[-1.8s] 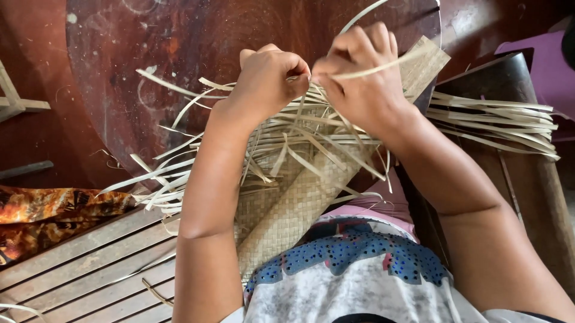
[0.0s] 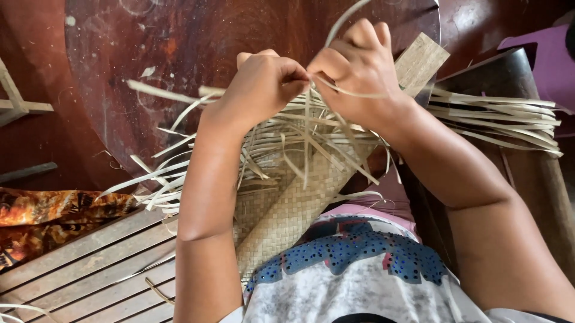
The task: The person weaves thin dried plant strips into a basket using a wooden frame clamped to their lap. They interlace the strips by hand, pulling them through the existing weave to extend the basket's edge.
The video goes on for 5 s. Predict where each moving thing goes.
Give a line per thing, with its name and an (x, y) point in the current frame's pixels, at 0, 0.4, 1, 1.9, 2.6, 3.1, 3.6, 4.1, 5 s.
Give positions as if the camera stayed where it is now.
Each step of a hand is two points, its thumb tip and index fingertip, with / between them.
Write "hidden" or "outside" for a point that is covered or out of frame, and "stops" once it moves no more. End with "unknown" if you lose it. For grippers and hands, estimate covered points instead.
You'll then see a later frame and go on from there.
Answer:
long curved dried plant strip: (352, 11) (352, 11) (352, 11) (357, 15) (307, 18) (392, 91) (400, 102) (183, 11) (162, 203)
thin dried plant strip: (350, 93) (313, 24) (325, 27) (313, 26) (323, 27) (326, 26) (324, 27) (322, 24) (321, 19)
left hand: (308, 85)/(304, 96) (301, 79)/(306, 87) (302, 82)/(305, 88) (323, 84)/(310, 73) (313, 76)/(305, 73) (306, 75)/(311, 73) (297, 78)/(310, 82) (236, 12)/(241, 37) (308, 72)/(309, 80)
right hand: (318, 60)/(323, 73) (321, 22)/(334, 36) (331, 92)/(335, 102) (319, 73)/(327, 72) (320, 78)/(318, 80) (319, 77)/(321, 81) (322, 73)/(318, 78) (323, 75)/(325, 78) (323, 75)/(323, 76)

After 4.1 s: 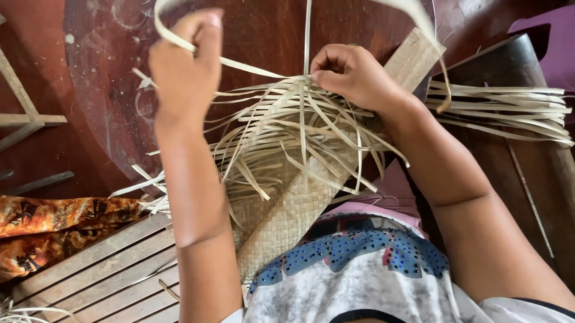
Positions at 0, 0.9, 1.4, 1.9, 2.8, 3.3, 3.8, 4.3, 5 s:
long curved dried plant strip: (166, 27) (162, 213) stops
thin dried plant strip: (308, 27) (307, 22) (308, 26) (305, 26) (297, 30) (299, 30) (298, 32) (315, 32) (313, 114)
left hand: (219, 23)/(227, 47) (297, 76)/(299, 84) (296, 79)/(297, 89) (295, 80)/(297, 89) (293, 79)/(293, 90) (300, 83)/(296, 91) (293, 83)/(296, 93) (299, 80)/(301, 79) (295, 77)/(300, 90)
right hand: (313, 78)/(315, 81) (313, 78)/(313, 79) (304, 92)/(314, 87) (307, 90)/(309, 95) (302, 85)/(302, 83) (308, 81)/(307, 80) (307, 83)/(309, 84) (307, 81)/(310, 81) (312, 99)/(309, 99)

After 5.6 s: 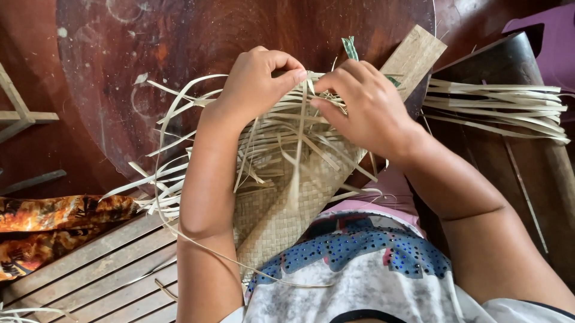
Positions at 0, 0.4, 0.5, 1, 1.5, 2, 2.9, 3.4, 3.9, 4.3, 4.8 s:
thin dried plant strip: (299, 148) (307, 153) (307, 153) (310, 149) (312, 148) (314, 27) (313, 27) (310, 26) (311, 26) (313, 26) (299, 24)
left hand: (304, 72)/(304, 78) (302, 75)/(303, 83) (303, 75)/(304, 82) (303, 69)/(301, 81) (306, 77)/(293, 87) (303, 79)/(302, 89) (308, 80)/(306, 78) (304, 89)/(300, 74) (303, 91)/(300, 72) (305, 89)/(300, 82) (303, 89)/(299, 81)
right hand: (311, 103)/(318, 90) (318, 90)/(322, 84) (318, 84)/(322, 83) (327, 77)/(324, 86) (317, 52)/(321, 58) (358, 11)/(349, 26) (308, 64)/(316, 64) (311, 69)/(309, 69) (313, 70)/(312, 64) (311, 70)/(313, 67) (309, 69)/(310, 70)

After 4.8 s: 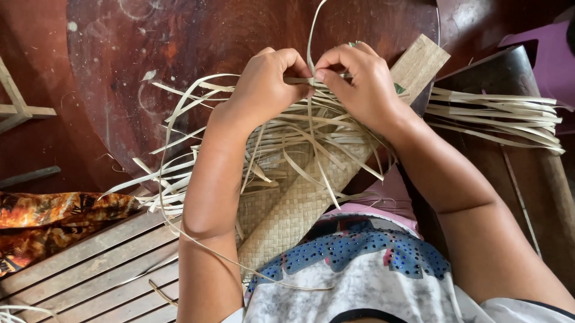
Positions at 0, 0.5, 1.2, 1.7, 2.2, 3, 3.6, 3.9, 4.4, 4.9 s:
thin dried plant strip: (312, 29) (316, 28) (319, 30) (322, 29) (331, 26) (341, 12) outside (359, 40) (401, 35) hidden
left hand: (312, 92)/(308, 84) (305, 86)/(308, 82) (305, 79)/(301, 90) (315, 86)/(297, 74) (311, 85)/(313, 84) (308, 72)/(305, 81) (324, 77)/(321, 82) (318, 75)/(312, 89) (317, 74)/(313, 85) (338, 82)/(355, 52)
right hand: (318, 72)/(320, 73) (319, 78)/(318, 77) (319, 78)/(317, 81) (322, 78)/(319, 82) (320, 78)/(318, 77) (320, 72)/(317, 61) (336, 54)/(321, 31) (372, 26)/(371, 34) (492, 9)/(496, 14) (361, 70)/(361, 75)

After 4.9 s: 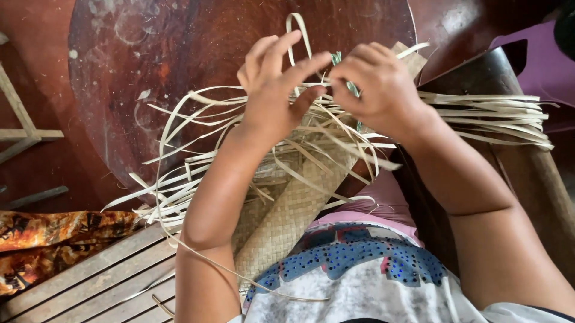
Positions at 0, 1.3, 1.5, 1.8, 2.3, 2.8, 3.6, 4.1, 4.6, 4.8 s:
partly woven straw basket: (279, 188) (278, 182) (278, 182) (276, 179) (274, 178) (272, 178) (270, 180) (269, 183) stops
left hand: (317, 89)/(329, 60) (265, 43)/(265, 28) (242, 52)/outside (294, 71)/(290, 76) (287, 89)/(297, 89) (291, 87)/(294, 93) (284, 83)/(292, 90) (282, 84)/(292, 92) (283, 86)/(290, 96) (287, 86)/(292, 98)

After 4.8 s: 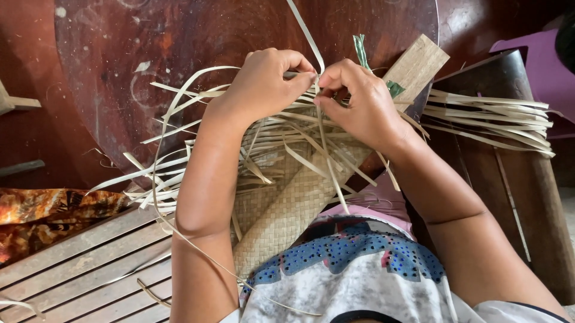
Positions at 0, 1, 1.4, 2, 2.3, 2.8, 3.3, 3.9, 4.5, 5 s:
partly woven straw basket: (283, 179) (284, 178) (284, 178) (283, 178) (286, 178) (294, 175) stops
left hand: (310, 74)/(312, 87) (305, 79)/(316, 82) (309, 75)/(316, 82) (313, 75)/(313, 81) (306, 69)/(316, 60) (312, 58)/(315, 66) (322, 65)/(316, 68) (316, 70)/(327, 67) (326, 70)/(325, 68) (308, 59)/(318, 67)
right hand: (317, 101)/(325, 84) (327, 95)/(322, 88) (322, 72)/(323, 66) (324, 76)/(322, 73) (323, 76)/(322, 75) (324, 77)/(322, 73) (327, 73)/(328, 75) (324, 75)/(327, 78) (322, 76)/(325, 76) (323, 76)/(320, 75)

